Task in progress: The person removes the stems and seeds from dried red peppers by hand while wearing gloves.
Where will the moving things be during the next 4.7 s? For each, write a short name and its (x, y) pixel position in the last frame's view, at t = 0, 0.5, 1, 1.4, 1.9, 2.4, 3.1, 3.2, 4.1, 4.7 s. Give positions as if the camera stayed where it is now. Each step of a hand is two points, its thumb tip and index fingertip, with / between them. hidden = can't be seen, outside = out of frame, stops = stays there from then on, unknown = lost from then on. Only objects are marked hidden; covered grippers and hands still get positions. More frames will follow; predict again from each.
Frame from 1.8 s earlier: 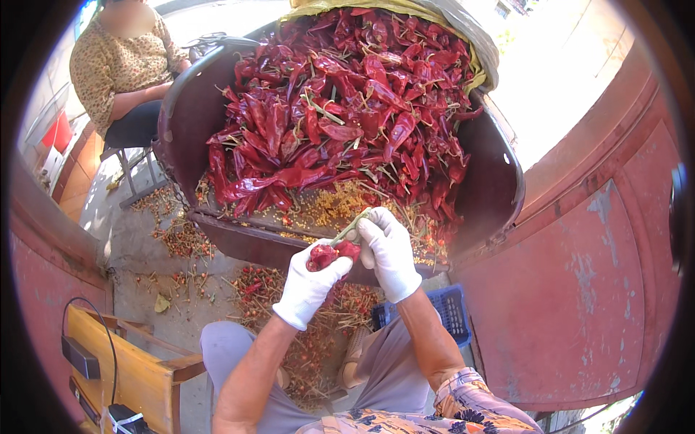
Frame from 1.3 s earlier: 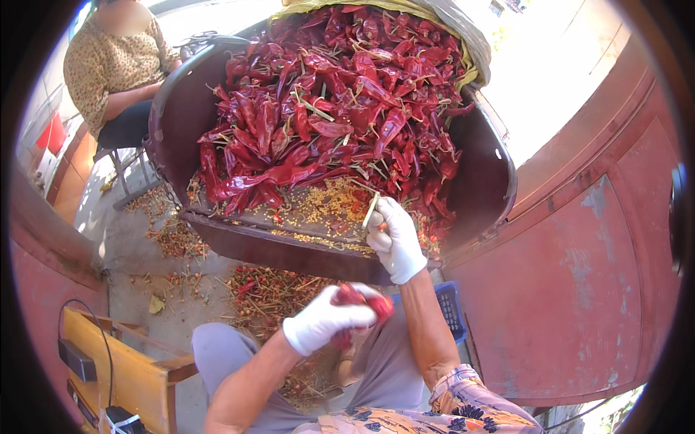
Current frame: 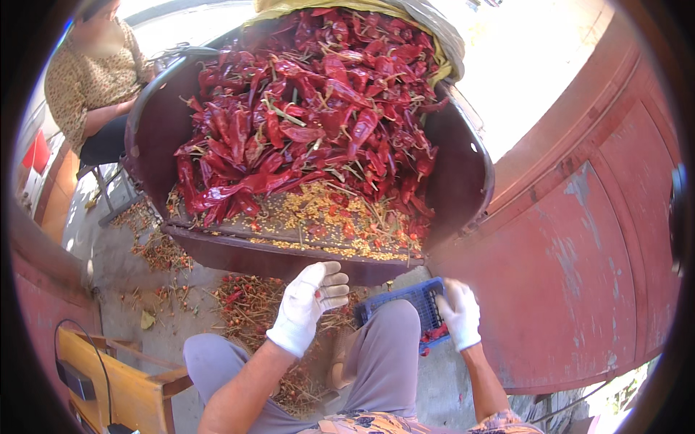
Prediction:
bunch of dried red peppers: hidden hidden (311, 252) (303, 257) (298, 259) (293, 260) (278, 247) (278, 248) (282, 252) (277, 255)
left hand: (317, 265)/(336, 268) (314, 262)/(324, 260) (326, 260)/(318, 235) (324, 254)/(331, 254) (287, 234)/(316, 234) (291, 234)/(303, 229) (291, 239)/(290, 236) (292, 241)/(290, 237) (295, 249)/(297, 248) (283, 246)/(288, 245)
right hand: (442, 300)/(448, 284) (386, 192)/(386, 182) (332, 253)/(329, 239) (382, 188)/(385, 176) (379, 182)/(386, 168) (324, 223)/(320, 217) (302, 255)/(303, 251) (302, 259)/(304, 259) (309, 254)/(319, 272) (311, 243)/(323, 267)

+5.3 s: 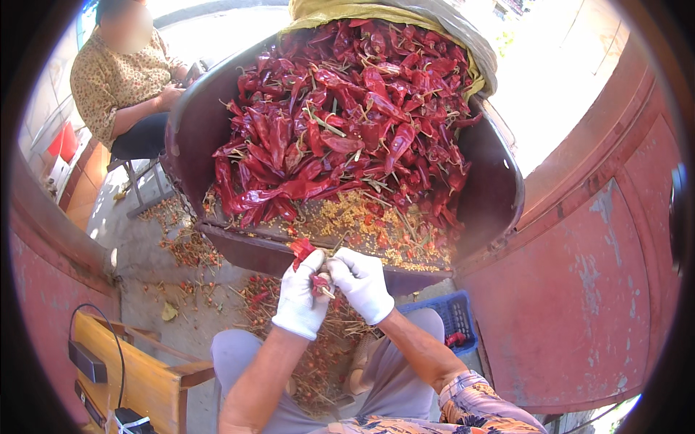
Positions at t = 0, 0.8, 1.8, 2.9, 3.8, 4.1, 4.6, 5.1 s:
bunch of dried red peppers: (307, 258) (298, 250) (328, 273) (295, 255) (328, 269) (330, 271) (291, 253) (311, 261)
left hand: (314, 250)/(318, 253) (317, 246)/(318, 243) (347, 269)/(341, 257) (288, 236)/(295, 237) (344, 274)/(337, 261) (337, 272)/(340, 269) (315, 257)/(309, 253) (335, 260)/(339, 258)
right hand: (330, 262)/(333, 270) (342, 265)/(343, 290) (352, 246)/(352, 280) (336, 261)/(339, 279) (345, 261)/(345, 268) (354, 255)/(353, 286) (358, 292)/(352, 280) (429, 210)/(434, 196)

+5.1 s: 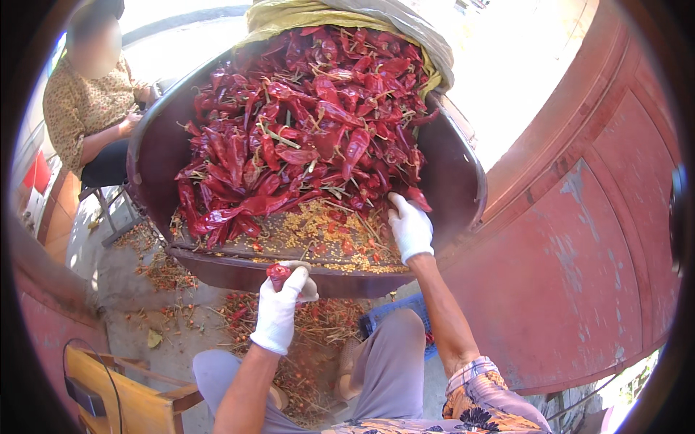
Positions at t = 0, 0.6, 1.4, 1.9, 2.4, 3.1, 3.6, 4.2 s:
bunch of dried red peppers: (278, 276) (277, 257) (310, 276) (316, 287) (314, 290) (315, 289) (327, 294) (294, 285)
dried red pepper: (415, 200) (295, 238) hidden hidden hidden hidden hidden hidden
left hand: (301, 272)/(304, 270) (294, 251)/(298, 239) (328, 280)/(326, 273) (333, 291)/(333, 284) (325, 288)/(317, 273) (330, 291)/(328, 288) (332, 295)/(330, 281) (318, 279)/(316, 280)
right hand: (392, 211)/(395, 196) (321, 262)/(312, 254) (330, 266)/(327, 259) (336, 260)/(328, 266) (330, 269)/(325, 264) (330, 269)/(329, 271) (357, 248)/(353, 252) (363, 225)/(359, 216)

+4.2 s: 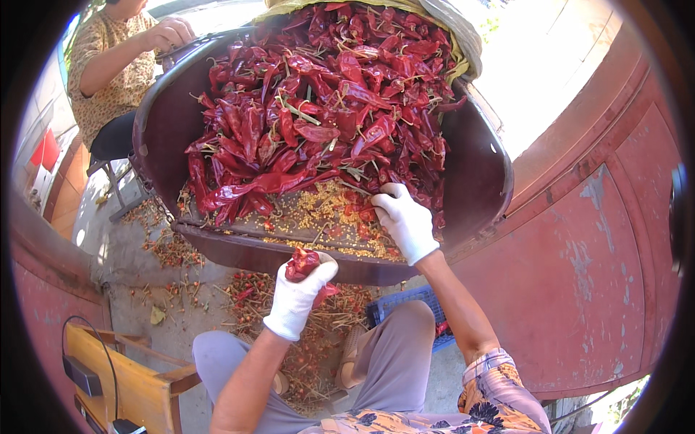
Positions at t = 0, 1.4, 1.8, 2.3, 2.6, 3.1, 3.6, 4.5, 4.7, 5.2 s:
bunch of dried red peppers: (305, 269) (293, 265) (299, 253) (302, 259) (300, 258) (291, 252) (327, 268) (314, 267) (315, 267) (297, 266)
left hand: (331, 264)/(329, 265) (298, 239)/(310, 232) (321, 255)/(319, 241) (326, 264)/(328, 261) (320, 261)/(325, 257) (309, 247)/(312, 252) (338, 273)/(334, 259) (339, 273)/(338, 266) (337, 271)/(338, 266) (317, 266)/(319, 272)
right hand: (381, 210)/(378, 200) (370, 243)/(360, 230) (346, 239)/(339, 226) (336, 246)/(332, 245) (359, 231)/(349, 232) (416, 203)/(423, 184) (359, 247)/(353, 232) (351, 248)/(343, 252) (357, 246)/(347, 250) (373, 243)/(362, 250)

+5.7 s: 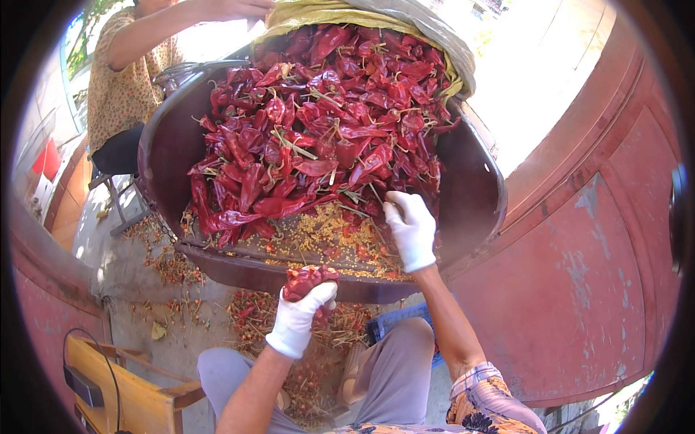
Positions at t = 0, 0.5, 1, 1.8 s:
bunch of dried red peppers: (308, 283) (319, 290) (308, 284) (331, 312)
left hand: (331, 287)/(330, 284) (340, 293)/(329, 278) (335, 287)/(330, 282) (331, 303)/(335, 282)
right hand: (388, 206)/(391, 196) (348, 271)/(336, 262) (342, 276)/(335, 264) (350, 275)/(338, 270)

